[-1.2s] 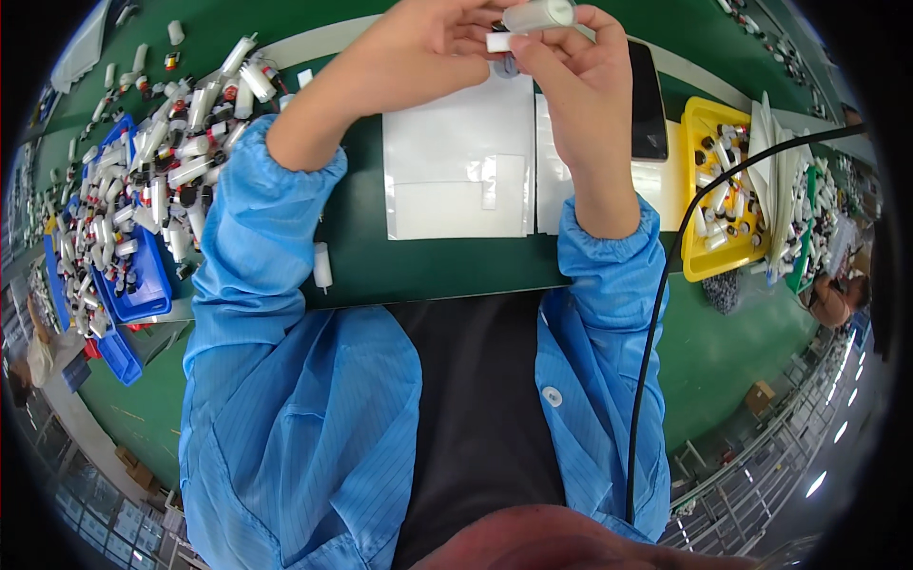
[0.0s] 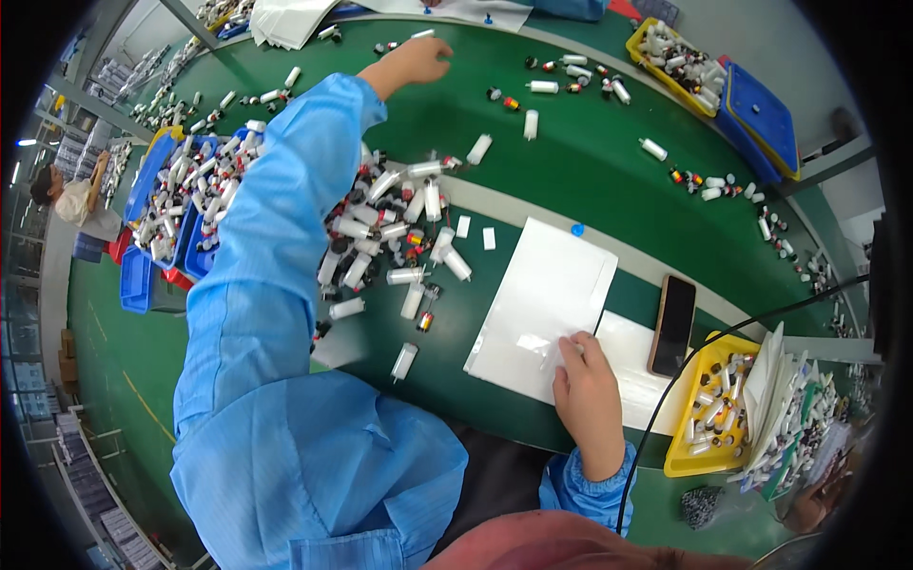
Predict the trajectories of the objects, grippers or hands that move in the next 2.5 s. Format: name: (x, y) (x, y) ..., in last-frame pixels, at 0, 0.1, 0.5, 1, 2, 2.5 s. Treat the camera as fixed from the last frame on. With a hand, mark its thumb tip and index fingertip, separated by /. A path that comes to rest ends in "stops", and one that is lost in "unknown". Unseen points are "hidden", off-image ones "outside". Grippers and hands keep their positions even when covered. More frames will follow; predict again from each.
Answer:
white cylindrical component with wired black and red parts: (422, 36) (419, 37) (437, 34) (642, 153) (628, 221) (629, 230)
small white sticker: hidden hidden hidden (670, 254) (620, 271) (611, 269)
left hand: (442, 68)/(444, 52) (417, 47)/(416, 36) (426, 38)/(418, 36) (606, 128)/(627, 169) (602, 264)/(625, 234) (600, 274)/(627, 244)
right hand: (567, 371)/(570, 343) (566, 370)/(569, 341) (566, 369)/(580, 358) (590, 296)/(663, 270) (627, 283)/(637, 274) (616, 273)/(622, 271)

